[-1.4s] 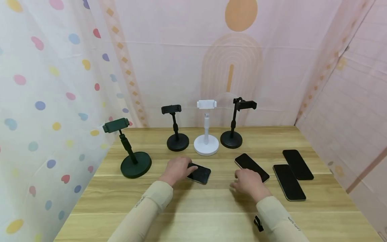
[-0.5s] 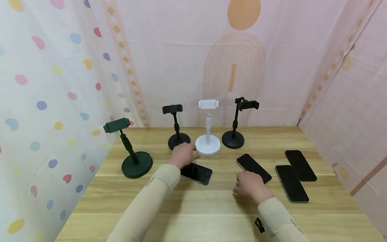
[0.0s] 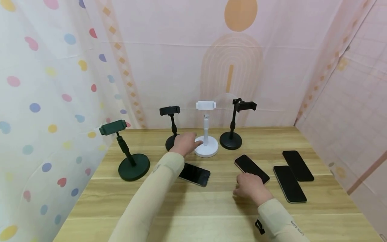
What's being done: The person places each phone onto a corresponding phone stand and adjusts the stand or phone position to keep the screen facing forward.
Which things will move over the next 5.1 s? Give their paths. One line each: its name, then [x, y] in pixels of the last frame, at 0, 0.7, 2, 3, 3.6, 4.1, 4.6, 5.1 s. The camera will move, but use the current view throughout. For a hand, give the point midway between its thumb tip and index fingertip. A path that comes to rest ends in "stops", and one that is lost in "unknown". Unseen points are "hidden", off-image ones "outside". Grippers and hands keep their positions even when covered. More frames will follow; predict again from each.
left hand: [190, 141] [198, 124] [200, 128] [199, 135] [198, 137] [195, 139] [191, 137] [189, 135]
right hand: [228, 189] [232, 189] [239, 173] [242, 174] stops

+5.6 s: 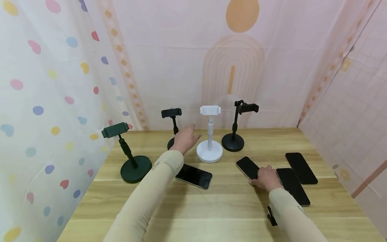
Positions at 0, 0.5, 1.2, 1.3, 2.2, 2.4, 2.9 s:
black smartphone: [253, 171] [251, 171] [248, 173] [246, 172] [229, 147] [226, 142] [219, 130]
left hand: [189, 130] [190, 121] [190, 114] [190, 114] [193, 109] stops
right hand: [245, 179] [245, 178] [242, 179] [240, 178] [221, 154] [218, 149] [210, 136]

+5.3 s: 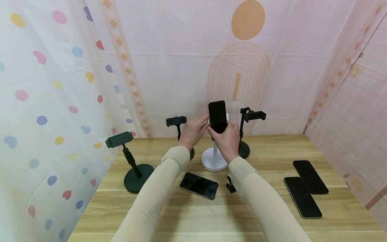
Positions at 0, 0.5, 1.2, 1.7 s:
right hand: [207, 126] [208, 125] [209, 126] [214, 115]

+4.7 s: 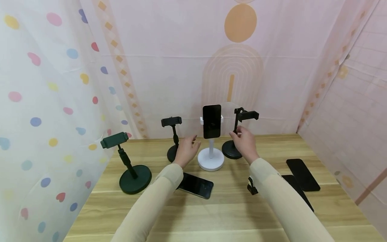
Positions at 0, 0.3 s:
right hand: [224, 129] [233, 130]

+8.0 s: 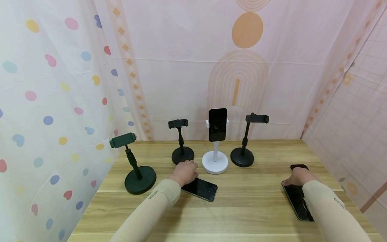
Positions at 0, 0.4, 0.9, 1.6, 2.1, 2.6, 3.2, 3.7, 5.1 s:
black smartphone with pale green edge: [299, 200] [299, 200] [298, 200] [297, 200] [290, 194] [286, 190] [281, 184] [278, 180] [269, 160]
right hand: [277, 179] [283, 194] unknown

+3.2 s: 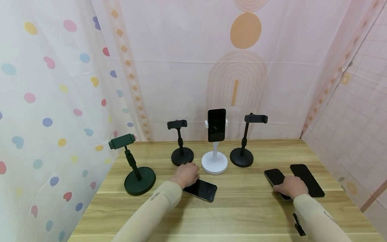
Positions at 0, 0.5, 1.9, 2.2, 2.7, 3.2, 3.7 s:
black smartphone with pale green edge: [280, 184] [278, 180] [269, 160] [269, 157] [273, 151] [276, 145] [277, 139]
left hand: [189, 174] [190, 174] [196, 171] [198, 167] [202, 161] [211, 156] [217, 150]
right hand: [269, 189] [268, 185] [258, 164] [259, 160] [262, 154] [264, 148] [263, 143]

